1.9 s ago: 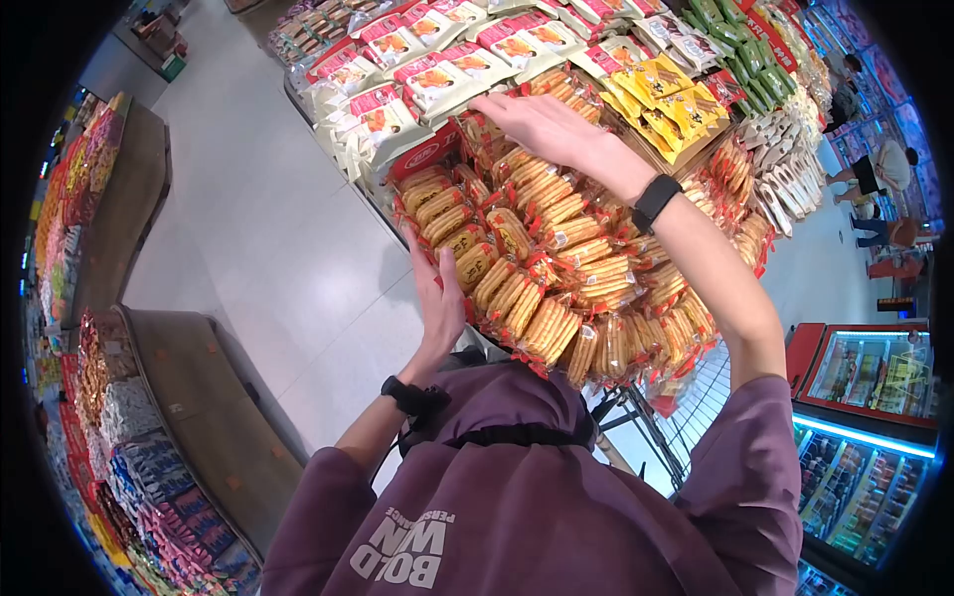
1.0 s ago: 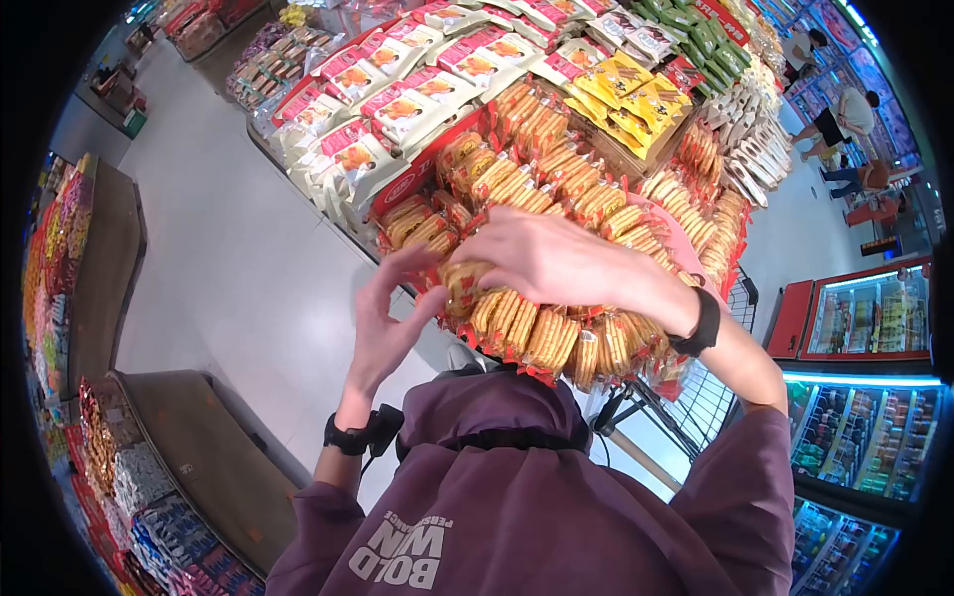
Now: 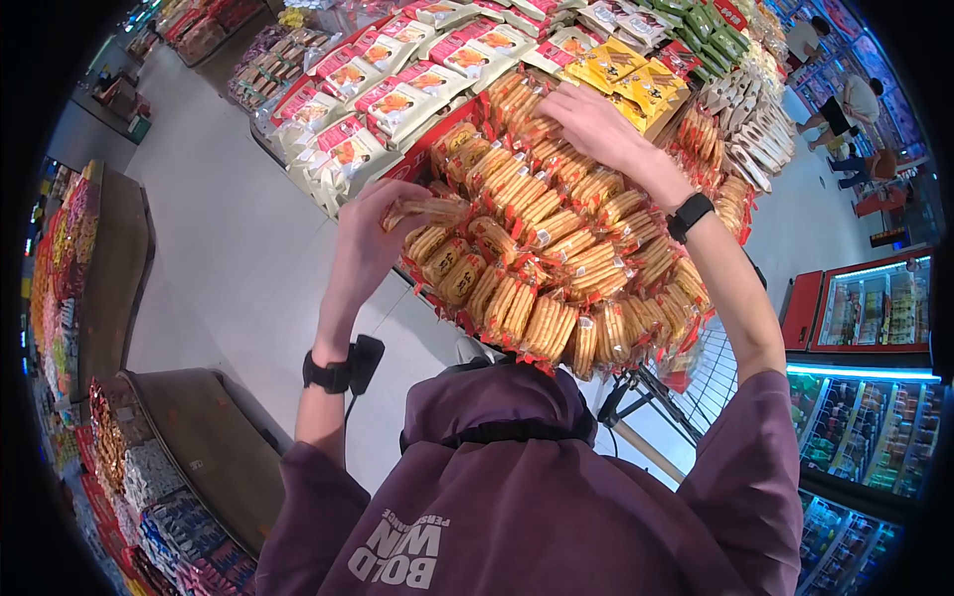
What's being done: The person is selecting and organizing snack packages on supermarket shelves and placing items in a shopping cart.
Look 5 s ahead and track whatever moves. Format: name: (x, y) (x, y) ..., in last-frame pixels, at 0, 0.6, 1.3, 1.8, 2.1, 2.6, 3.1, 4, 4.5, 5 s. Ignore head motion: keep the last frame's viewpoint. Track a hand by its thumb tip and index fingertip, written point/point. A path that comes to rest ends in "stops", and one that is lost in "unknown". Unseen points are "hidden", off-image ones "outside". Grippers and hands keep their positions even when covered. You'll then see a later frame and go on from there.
rice cracker pack with red edges: (426, 213) (448, 195) stops
rice cracker pack with red edges: (534, 122) (543, 151) (421, 204) stops
rice cracker pack with red edges: hidden hidden hidden (513, 103) (505, 121) (479, 236) (483, 243) stops
rice cracker pack with red edges: hidden hidden hidden hidden hidden (514, 106) (512, 101) (544, 268) (560, 279) (560, 279)
rice cracker pack with red edges: hidden hidden hidden hidden hidden hidden hidden (525, 107) (528, 93) (608, 211)
left hand: (424, 218)/(421, 195) (443, 213)/(448, 179) (414, 239)/(413, 221) (424, 237)/(418, 221) (420, 240)/(417, 222) (465, 270)/(470, 252) (452, 276)/(455, 259) (484, 287)/(490, 271) (475, 302)/(482, 282) (539, 306)/(555, 274)
right hand: (556, 128)/(542, 107) (540, 154)/(557, 118) (425, 202)/(439, 185) (546, 114)/(523, 103) (513, 133)/(523, 100) (483, 235)/(491, 217) (539, 115)/(514, 103) (540, 284)/(549, 265) (540, 113)/(514, 100) (628, 230)/(625, 196)

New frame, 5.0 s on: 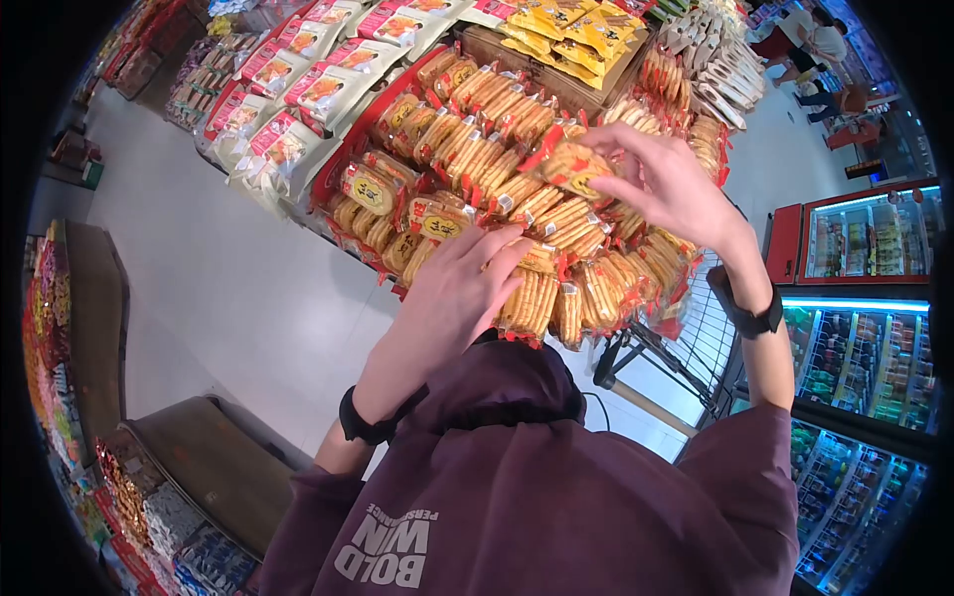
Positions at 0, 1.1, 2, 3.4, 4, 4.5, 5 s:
rice cracker pack with red edges: (535, 256) (535, 256) (535, 256) (521, 255) (511, 238) (449, 219) (448, 211)
rice cracker pack with red edges: (574, 167) (638, 248) (628, 247) stops
left hand: (511, 282)/(524, 245) (520, 262)/(560, 227) (522, 300)/(532, 272) (494, 334)/(498, 318) (518, 326)/(512, 304) (433, 282)/(400, 255) (443, 254)/(404, 220)
right hand: (599, 185)/(591, 148) (638, 254)/(622, 237) outside (563, 278)/(567, 255) (534, 252)/(536, 229) (467, 245)/(470, 220) (572, 201)/(577, 193)

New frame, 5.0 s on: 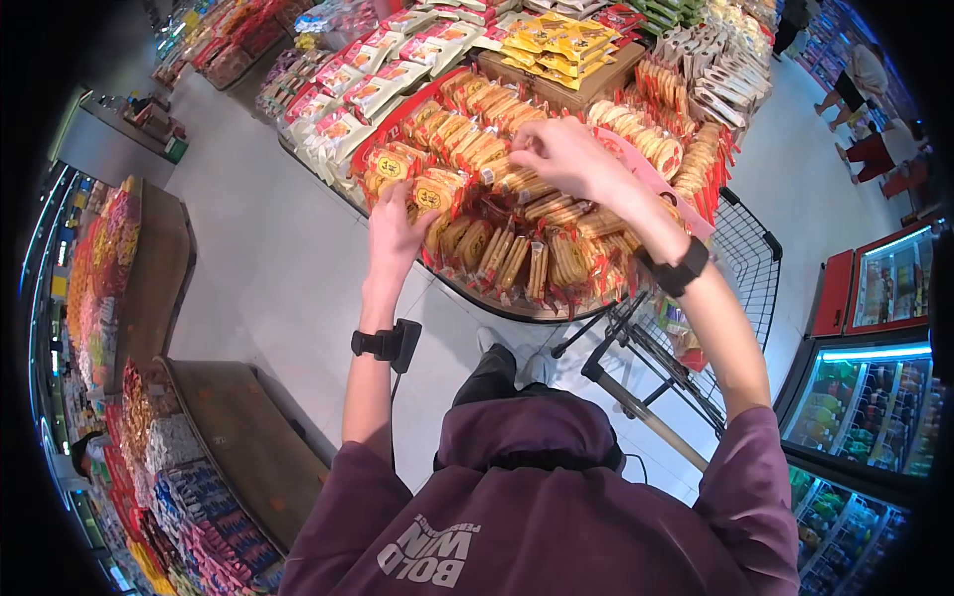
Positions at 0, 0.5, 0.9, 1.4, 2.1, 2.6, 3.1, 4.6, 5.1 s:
black wire shopping cart: (715, 305) (715, 305) (715, 305) (715, 305) (715, 305) (715, 305) (685, 347) (583, 385) (611, 371)
clear plastic bag of snacks: hidden hidden hidden hidden (705, 278) (705, 278) (705, 278) (705, 278) (663, 338)
left hand: (434, 210)/(407, 180) (502, 202)/(503, 173) (524, 220)/(521, 184) (483, 211)/(473, 182) (425, 421)/(425, 423) (401, 399)/(403, 401) (356, 416)/(359, 419) (396, 330)/(406, 321) (472, 357)/(481, 360)
right hand: (515, 155)/(526, 153) (589, 224)/(583, 198) (557, 204)/(560, 165) (632, 214)/(641, 170) (613, 406)/(626, 400) (589, 404)/(599, 407) (592, 404)/(598, 402) (460, 393)/(468, 393) (630, 361)/(616, 369)

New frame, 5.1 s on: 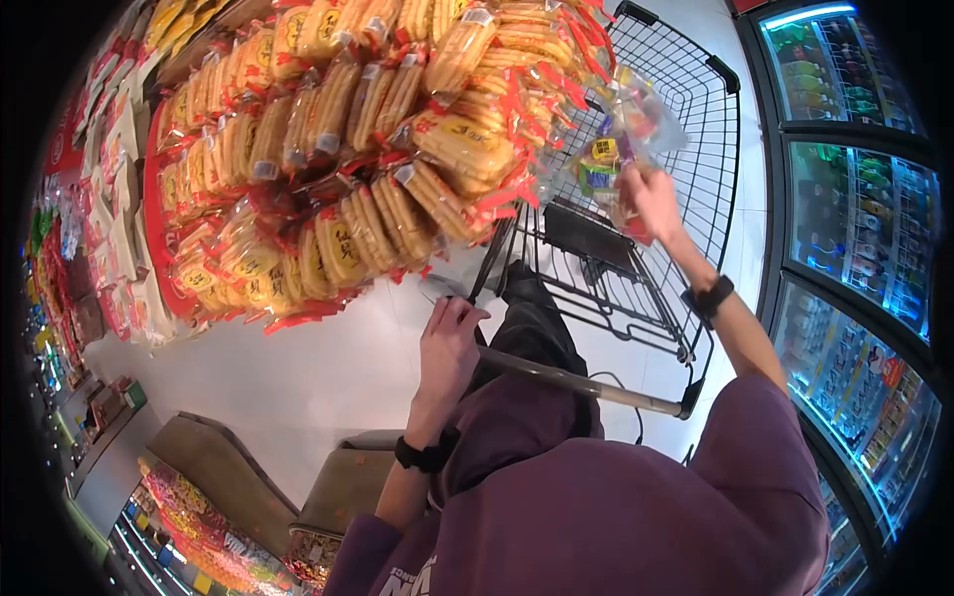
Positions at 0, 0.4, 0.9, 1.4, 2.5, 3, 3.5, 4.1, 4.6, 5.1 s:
black wire shopping cart: (626, 209) (636, 169) (629, 191) (636, 203) (625, 200) (451, 322) stops
clear plastic bag of snacks: (644, 119) (635, 106) (674, 129) (611, 196) (582, 201) (577, 223) stops
cream and pink Franzzi snack pack: hidden hidden hidden hidden (562, 199) (606, 316) (229, 417) (169, 415) (131, 347) (95, 263)
left hand: (472, 324)/(483, 318) (476, 305)/(484, 297) (477, 301)/(486, 294) (479, 303)/(485, 297) (482, 299)/(486, 291) (489, 396)/(488, 363) (223, 469)/(208, 445) (164, 454)/(151, 431) (106, 372)/(118, 354) (95, 339)/(97, 306)
right hand: (630, 172)/(621, 190) (649, 122)/(649, 128) (747, 121)/(734, 121) (631, 173)/(621, 187) (571, 212)/(563, 184) (614, 349)/(599, 303) (223, 463)/(217, 426) (168, 452)/(132, 414) (134, 379)/(92, 363) (92, 299)/(64, 278)

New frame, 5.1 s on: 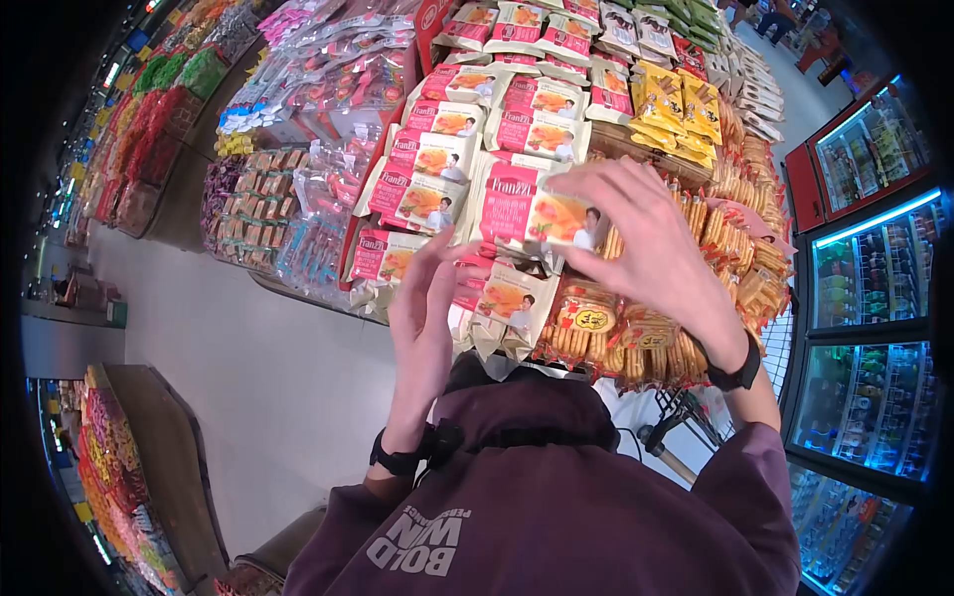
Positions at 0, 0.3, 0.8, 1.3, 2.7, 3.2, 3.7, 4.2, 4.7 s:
black wire shopping cart: (689, 417) (689, 417) (689, 417) (689, 417) (689, 417) (689, 417) (751, 384) (738, 382) (731, 388)
clear plastic bag of snacks: (707, 385) (707, 385) (707, 385) (707, 385) (707, 385) (707, 385) (696, 380) (691, 381) (727, 377)
cream and pink Franzzi snack pack: (537, 209) (518, 166) (518, 162) (526, 167) stops
left hand: (452, 266)/(459, 235) (474, 267)/(461, 229) (527, 217)/(521, 167) (523, 244)/(521, 187) (497, 459)/(492, 449) (645, 459)/(648, 445) (670, 451)/(680, 441) (666, 451)/(679, 433) (682, 452)/(690, 436)
right hand: (572, 248)/(564, 186) (530, 191)/(521, 149) (544, 199)/(539, 159) (570, 211)/(557, 163) (586, 460)/(585, 449) (709, 463)/(709, 456) (707, 390)/(703, 388) (699, 385)/(703, 383) (734, 411)/(742, 394)

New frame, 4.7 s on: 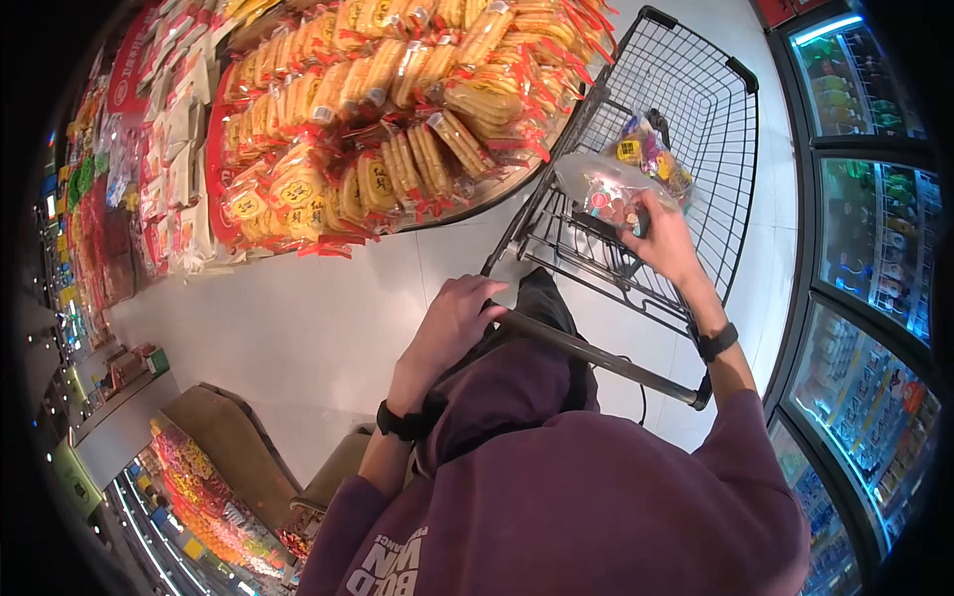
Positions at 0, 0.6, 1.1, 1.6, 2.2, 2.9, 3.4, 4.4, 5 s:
black wire shopping cart: (641, 201) (652, 191) (652, 191) (651, 216) (640, 259) (551, 278) (494, 316) (133, 318) (133, 318)
clear plastic bag of snacks: (604, 185) (593, 212) (593, 212) (593, 212) hidden hidden hidden hidden hidden
clear and blue pack of chocolate balls: (614, 206) (314, 363) (220, 392) (173, 336) (154, 289) (164, 245) (161, 240) (140, 256) (156, 249)
left hand: (501, 312)/(504, 286) (309, 370)/(320, 355) (215, 394)/(216, 384) (164, 334)/(176, 322) (144, 286)/(157, 271) (158, 244)/(163, 239) (154, 239)/(163, 233) (138, 259)/(136, 245) (160, 247)/(161, 235)
right hand: (626, 235)/(637, 206) (329, 389)/(316, 347) (225, 395)/(226, 381) (473, 293)/(510, 285) (500, 292)/(517, 311) (450, 316)/(464, 331) (415, 318)/(432, 333) (141, 271)/(144, 247) (157, 273)/(149, 250)

